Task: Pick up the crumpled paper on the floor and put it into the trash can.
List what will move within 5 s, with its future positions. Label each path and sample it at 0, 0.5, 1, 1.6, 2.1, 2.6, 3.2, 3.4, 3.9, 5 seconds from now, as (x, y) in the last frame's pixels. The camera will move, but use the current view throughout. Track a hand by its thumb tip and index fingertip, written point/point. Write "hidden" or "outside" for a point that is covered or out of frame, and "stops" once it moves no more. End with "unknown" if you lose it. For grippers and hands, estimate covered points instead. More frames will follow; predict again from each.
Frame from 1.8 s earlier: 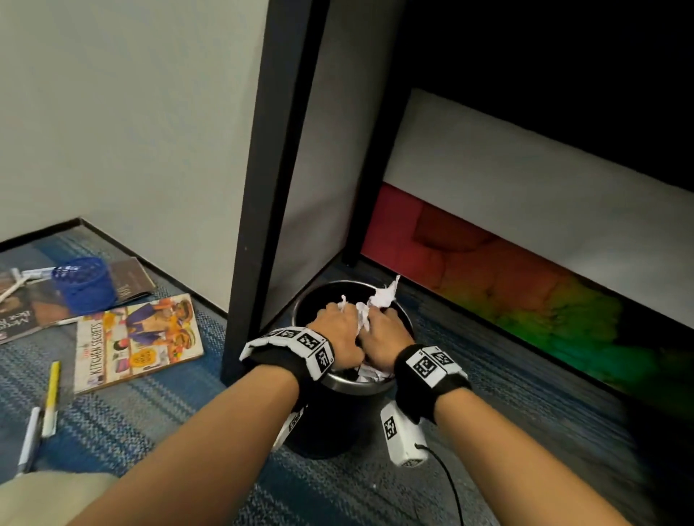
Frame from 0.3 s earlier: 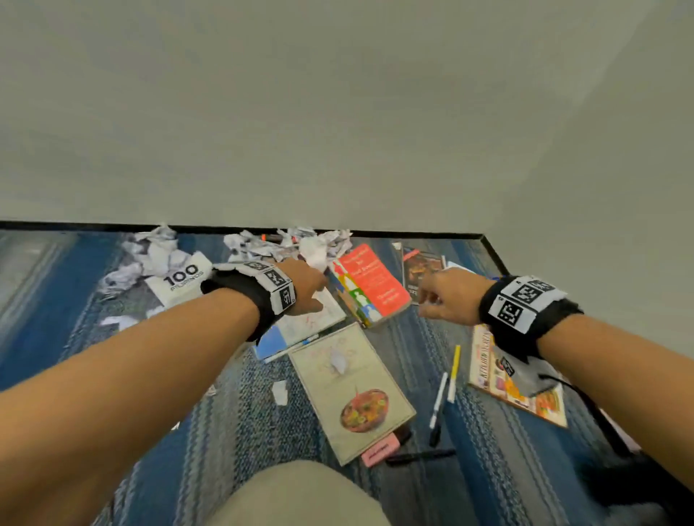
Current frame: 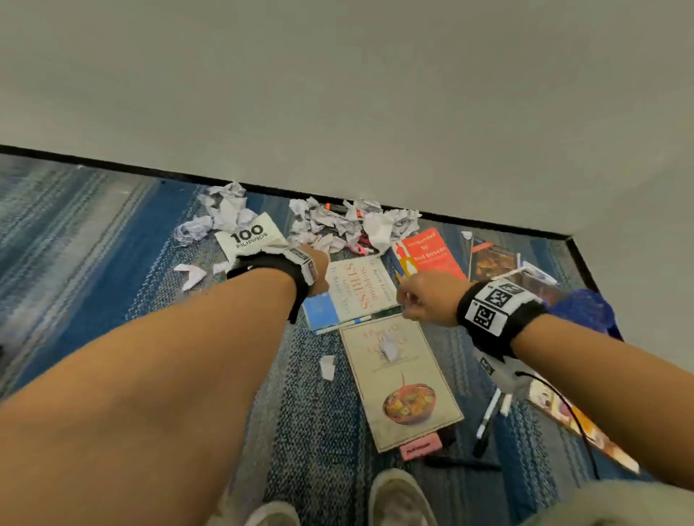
handful of crumpled paper scraps: (191, 275) (191, 275) (191, 275) (172, 278) (188, 264) (165, 233) (173, 211) (191, 211) (197, 204) (190, 195)
large bunch of crumpled white paper: (221, 212) (221, 212) (221, 212) (221, 212) (221, 212) (221, 212) (214, 200) (220, 200) (231, 202) (243, 206)
left hand: (325, 288)/(307, 285) (313, 375)/(316, 366) (204, 322)/(180, 318) (162, 294)/(168, 287) (212, 277)/(199, 264) (179, 246)/(179, 251) (162, 203)/(161, 214) (182, 211)/(152, 226) (216, 210)/(209, 211) (199, 204)/(191, 208)
right hand: (402, 313)/(401, 301) (367, 360)/(367, 351) (232, 341)/(234, 309) (244, 284)/(242, 276) (225, 287)/(234, 272) (237, 223)/(257, 233) (206, 198)/(201, 186) (208, 219)/(204, 191) (221, 218)/(226, 204) (241, 204)/(239, 195)

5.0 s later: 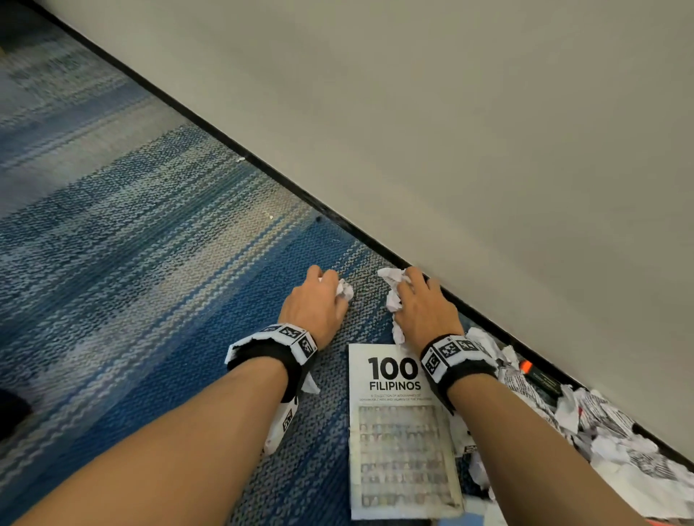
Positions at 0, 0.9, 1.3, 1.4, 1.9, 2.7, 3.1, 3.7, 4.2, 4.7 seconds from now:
handful of crumpled paper scraps: (343, 290) (317, 355) (336, 294) (356, 300) (358, 311) (287, 329) (362, 296) (428, 304) outside hidden
large bunch of crumpled white paper: (395, 293) (368, 298) (374, 300) (385, 291) (406, 333) (462, 353) (437, 366) (472, 391) outside hidden
left hand: (345, 293)/(333, 292) (338, 361)/(320, 339) (341, 304)/(328, 300) (353, 303)/(347, 291) (355, 319)/(353, 308) (300, 359)/(281, 349) (352, 306)/(347, 291) (415, 294)/(410, 285) outside/(669, 482) unknown
right hand: (398, 307)/(401, 287) (369, 293)/(362, 247) (374, 288)/(387, 275) (380, 281)/(393, 277) (385, 342)/(409, 331) (477, 295)/(468, 302) (430, 316)/(431, 307) (487, 353)/(479, 359) outside unknown

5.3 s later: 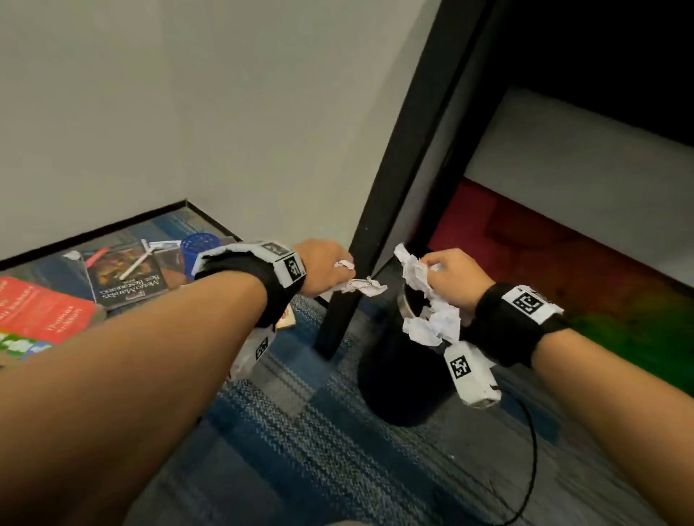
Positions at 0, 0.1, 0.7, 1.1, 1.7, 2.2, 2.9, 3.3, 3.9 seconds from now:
handful of crumpled paper scraps: (360, 284) (391, 271) (435, 308) hidden hidden hidden hidden hidden hidden
large bunch of crumpled white paper: (425, 302) (447, 297) (451, 311) (433, 318) hidden hidden hidden hidden hidden
left hand: (351, 270)/(340, 282) (384, 259)/(375, 272) (448, 276)/(440, 286) (431, 256)/(434, 267) (78, 252)/(74, 257) outside outside outside outside
right hand: (422, 269)/(414, 283) (446, 267)/(440, 282) (452, 292)/(456, 290) (448, 266)/(443, 267) (145, 287)/(153, 267) outside/(16, 313) outside outside outside

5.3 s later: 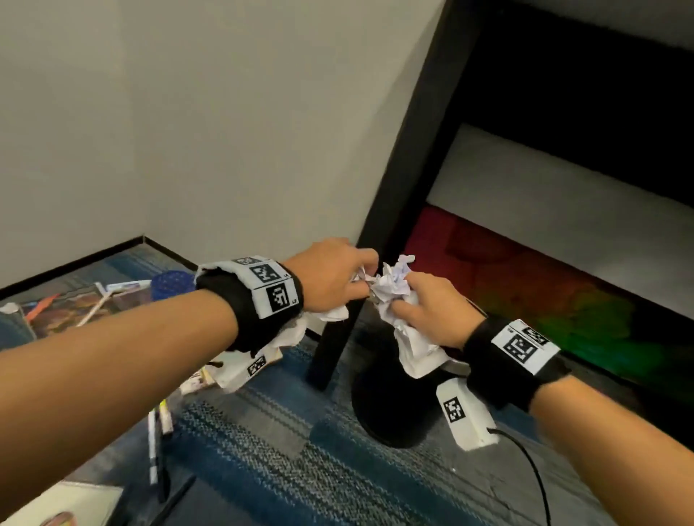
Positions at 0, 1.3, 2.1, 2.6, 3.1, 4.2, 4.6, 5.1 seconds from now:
crumpled printed paper wad: (338, 304) (428, 330) (428, 330) hidden hidden hidden hidden hidden
large crumpled white paper wad: (403, 314) (454, 342) (454, 342) hidden hidden hidden hidden hidden
small crumpled paper scrap: hidden (418, 449) (400, 399) hidden hidden hidden hidden hidden
left hand: (371, 287)/(371, 274) (407, 307)/(397, 292) (403, 310)/(403, 281) (353, 299)/(359, 285) outside outside outside outside
right hand: (388, 305)/(391, 303) (475, 324)/(467, 304) (409, 401)/(407, 405) (395, 301)/(387, 295) (27, 313)/(35, 312) outside outside outside

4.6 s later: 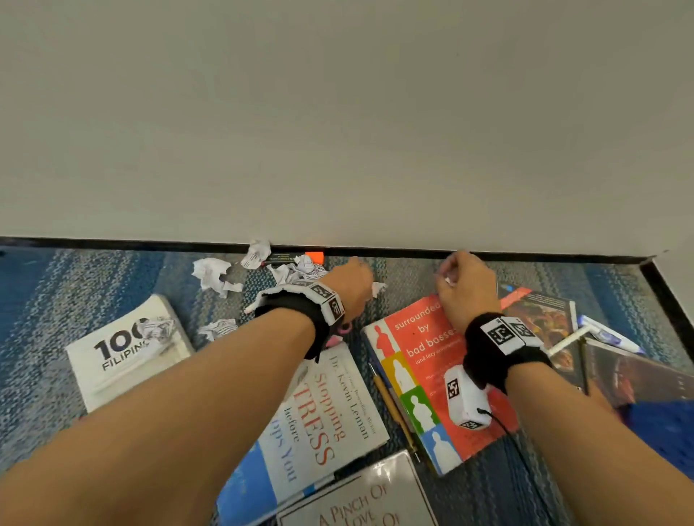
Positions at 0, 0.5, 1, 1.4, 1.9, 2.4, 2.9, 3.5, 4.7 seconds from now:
handful of crumpled paper scraps: (214, 274) (205, 269) (212, 269) (258, 253) (247, 271) (266, 280) (264, 305) (267, 307) (332, 340)
small crumpled white paper wad: (297, 272) (291, 272) (300, 271) (296, 286) (231, 368) (279, 340) (319, 269) (335, 272) (395, 431)
left hand: (359, 288)/(360, 281) (220, 301)/(214, 297) (238, 307)/(222, 297) (258, 251)/(202, 247) (217, 263)/(215, 266) (240, 319)/(256, 291) (252, 297)/(243, 295) (256, 308)/(249, 290) (325, 343)/(323, 336)
right hand: (440, 274)/(442, 271) (276, 283)/(314, 255) (291, 277)/(311, 268) (278, 288)/(299, 305) (214, 381)/(209, 338) (259, 346)/(273, 341) (316, 273)/(306, 256) (330, 274)/(334, 264) (377, 437)/(377, 428)

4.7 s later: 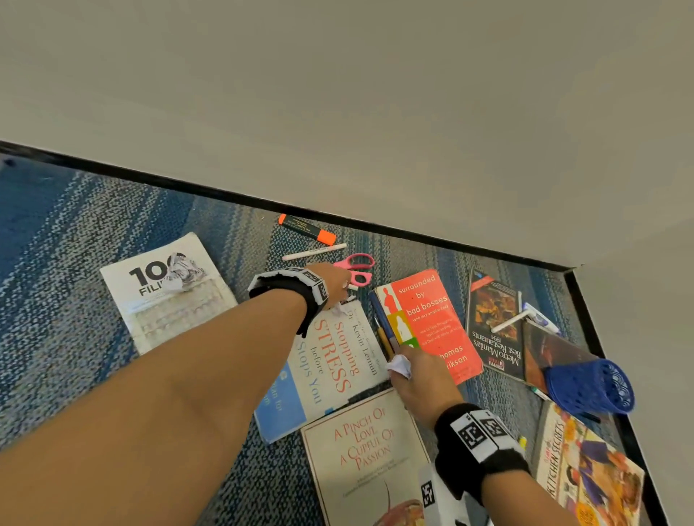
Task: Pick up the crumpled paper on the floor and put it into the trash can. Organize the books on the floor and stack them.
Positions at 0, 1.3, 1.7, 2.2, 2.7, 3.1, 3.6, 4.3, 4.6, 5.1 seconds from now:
handful of crumpled paper scraps: (345, 295) (446, 300) outside hidden outside hidden hidden hidden hidden hidden
small crumpled white paper wad: (399, 365) (576, 484) outside hidden outside hidden hidden hidden hidden hidden
cream cookbook with bowl picture: (369, 464) (369, 464) (369, 464) (369, 464) (369, 464) (369, 464) (369, 464) (385, 462) (389, 427) (267, 430)
left hand: (344, 296)/(339, 290) (440, 281)/(440, 270) outside unknown
right hand: (390, 366)/(388, 361) (558, 477)/(567, 498) outside unknown

